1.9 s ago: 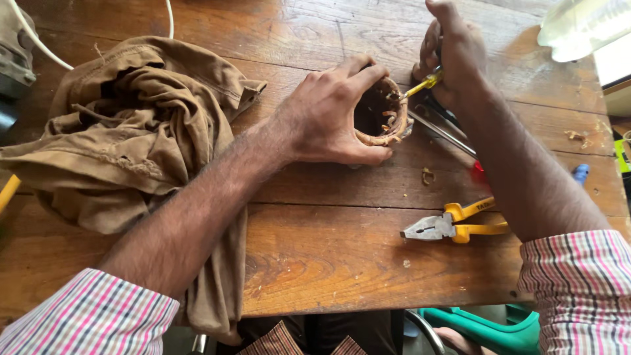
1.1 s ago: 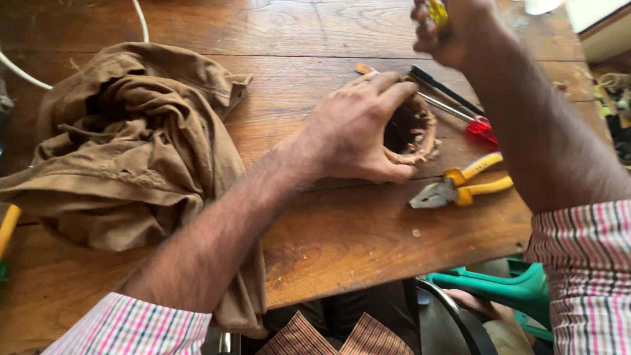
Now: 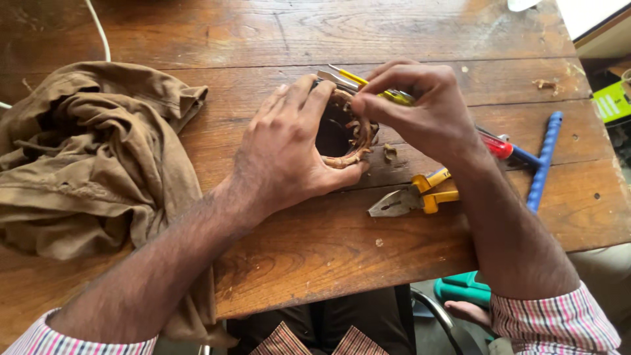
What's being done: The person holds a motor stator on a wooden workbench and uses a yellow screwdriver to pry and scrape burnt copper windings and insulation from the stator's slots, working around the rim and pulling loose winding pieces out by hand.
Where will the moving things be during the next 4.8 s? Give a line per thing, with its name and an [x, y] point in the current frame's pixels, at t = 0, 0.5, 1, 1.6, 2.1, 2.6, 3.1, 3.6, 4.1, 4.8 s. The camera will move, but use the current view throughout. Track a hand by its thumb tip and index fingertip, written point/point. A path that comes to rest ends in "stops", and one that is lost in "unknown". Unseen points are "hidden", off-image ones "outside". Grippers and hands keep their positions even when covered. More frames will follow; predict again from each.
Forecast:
motor stator with copper windings: [341, 128] [344, 127] [343, 126] [322, 107] [325, 108] [325, 106] [323, 102] [310, 108] [308, 113] [302, 113]
yellow tester screwdriver: [386, 93] [389, 94] [406, 70] [406, 96] [382, 107] [385, 95] [380, 88] [384, 86] [376, 98] [365, 99]
left hand: [361, 167]/[326, 83] [363, 163]/[329, 81] [365, 159]/[324, 83] [351, 138]/[301, 70] [356, 137]/[298, 68] [352, 138]/[296, 67] [350, 135]/[300, 62] [337, 142]/[288, 67] [333, 145]/[308, 85] [329, 144]/[305, 105]
right hand: [359, 102]/[359, 93] [362, 103]/[367, 96] [399, 79]/[404, 52] [380, 89]/[387, 80] [367, 104]/[371, 94] [370, 85]/[371, 95] [362, 79]/[365, 99] [365, 76]/[368, 92] [357, 92]/[364, 88] [351, 90]/[354, 93]

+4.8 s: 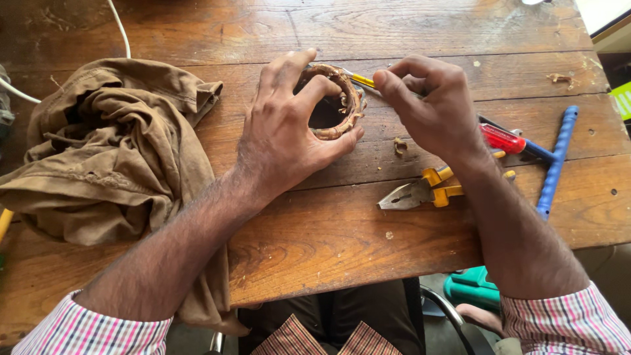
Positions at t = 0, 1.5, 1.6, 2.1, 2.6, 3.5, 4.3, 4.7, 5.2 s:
yellow tester screwdriver: [392, 89] [394, 81] [404, 76] [425, 46] [393, 86] [425, 76] [407, 94] [404, 95] [416, 88]
left hand: [356, 134]/[332, 94] [353, 135]/[339, 66] [353, 136]/[339, 64] [350, 133]/[339, 63] [349, 123]/[325, 57] [354, 126]/[322, 67] [358, 124]/[330, 73] [358, 125]/[327, 73] [358, 130]/[327, 70]
right hand: [379, 79]/[381, 83] [374, 75]/[380, 67] [387, 62]/[396, 57] [408, 47]/[411, 43] [377, 75]/[387, 80] [414, 56]/[422, 71] [391, 74]/[414, 93] [383, 81]/[401, 92] [407, 68]/[411, 72]

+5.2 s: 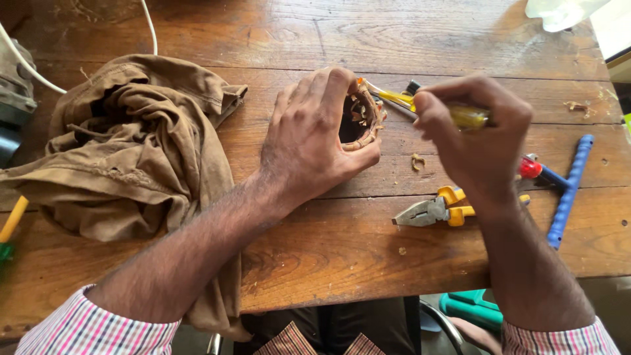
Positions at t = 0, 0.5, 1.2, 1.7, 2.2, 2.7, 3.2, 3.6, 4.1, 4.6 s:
yellow tester screwdriver: [434, 108] [418, 123] [420, 97] [392, 80] [430, 61] [425, 66] [421, 57] [417, 57] [428, 54] [444, 59]
left hand: [372, 144]/[347, 84] [375, 142]/[352, 79] [377, 144]/[354, 80] [379, 144]/[350, 78] [380, 143]/[358, 82] [382, 137]/[377, 87] [377, 134]/[375, 76] [379, 137]/[378, 74] [379, 136]/[378, 71] [383, 140]/[373, 86]
right hand: [427, 88]/[431, 92] [408, 104]/[418, 115] [402, 100]/[400, 94] [372, 88]/[379, 83] [415, 71]/[422, 52] [413, 71]/[430, 44] [411, 66]/[426, 39] [409, 67]/[422, 43] [417, 57]/[428, 33] [430, 57]/[440, 44]

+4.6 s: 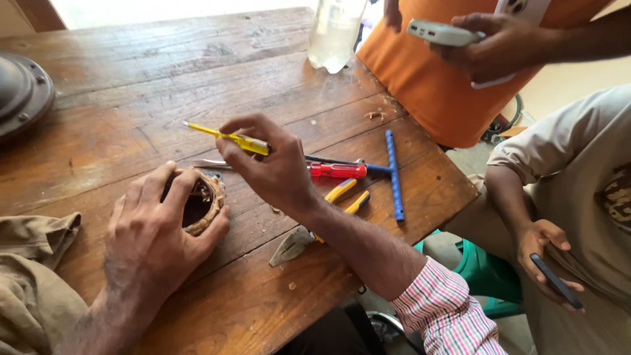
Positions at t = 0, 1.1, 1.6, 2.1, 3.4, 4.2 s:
yellow tester screwdriver: [235, 139] [238, 145] [240, 142] [243, 141] [248, 146] [252, 144]
brown cloth rag: [30, 286] [30, 286] [30, 286] [30, 286] [37, 320] [39, 319]
left hand: [227, 212]/[196, 176] [236, 205]/[191, 155] unknown
right hand: [222, 143]/[226, 130] [236, 146]/[239, 142] [231, 140]/[238, 137] [231, 140]/[239, 136] [237, 143]/[245, 139] [246, 144]/[252, 140]

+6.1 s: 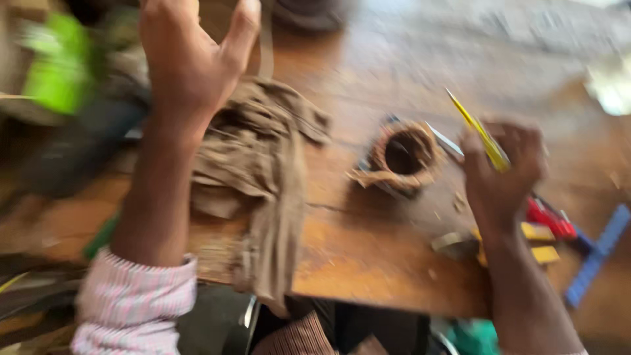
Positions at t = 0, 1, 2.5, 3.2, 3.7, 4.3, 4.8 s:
yellow tester screwdriver: [483, 135] [474, 171] [491, 167] [493, 180] [492, 184] [467, 170] [465, 168]
right hand: [475, 130]/[490, 127] [468, 154]/[476, 166] [485, 154]/[506, 149] [475, 162]/[492, 169] [481, 168]/[499, 176] [466, 164]/[482, 166] [462, 163]/[479, 167]

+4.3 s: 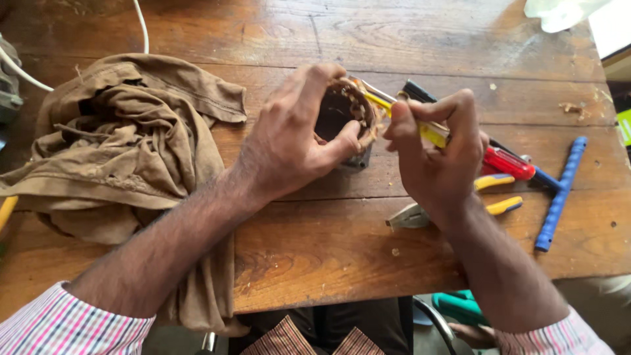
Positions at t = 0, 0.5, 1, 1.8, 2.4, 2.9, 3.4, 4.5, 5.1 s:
yellow tester screwdriver: [412, 121] [409, 119] [418, 117] [415, 128] [417, 112] [423, 104] [424, 115] [426, 112] [427, 110]
left hand: [354, 124]/[341, 75] [354, 126]/[340, 75] [356, 128]/[341, 79] [355, 129]/[342, 83] [359, 134]/[345, 84] [352, 134]/[355, 87] [353, 137]/[352, 87] [353, 130]/[342, 70] [362, 135]/[361, 81]
right hand: [409, 114]/[428, 113] [404, 114]/[424, 114] [414, 106]/[432, 114] [402, 115]/[425, 125] [409, 96]/[427, 106] [416, 88]/[433, 94] [417, 97]/[412, 102] [424, 92]/[408, 102] [420, 92]/[408, 98]

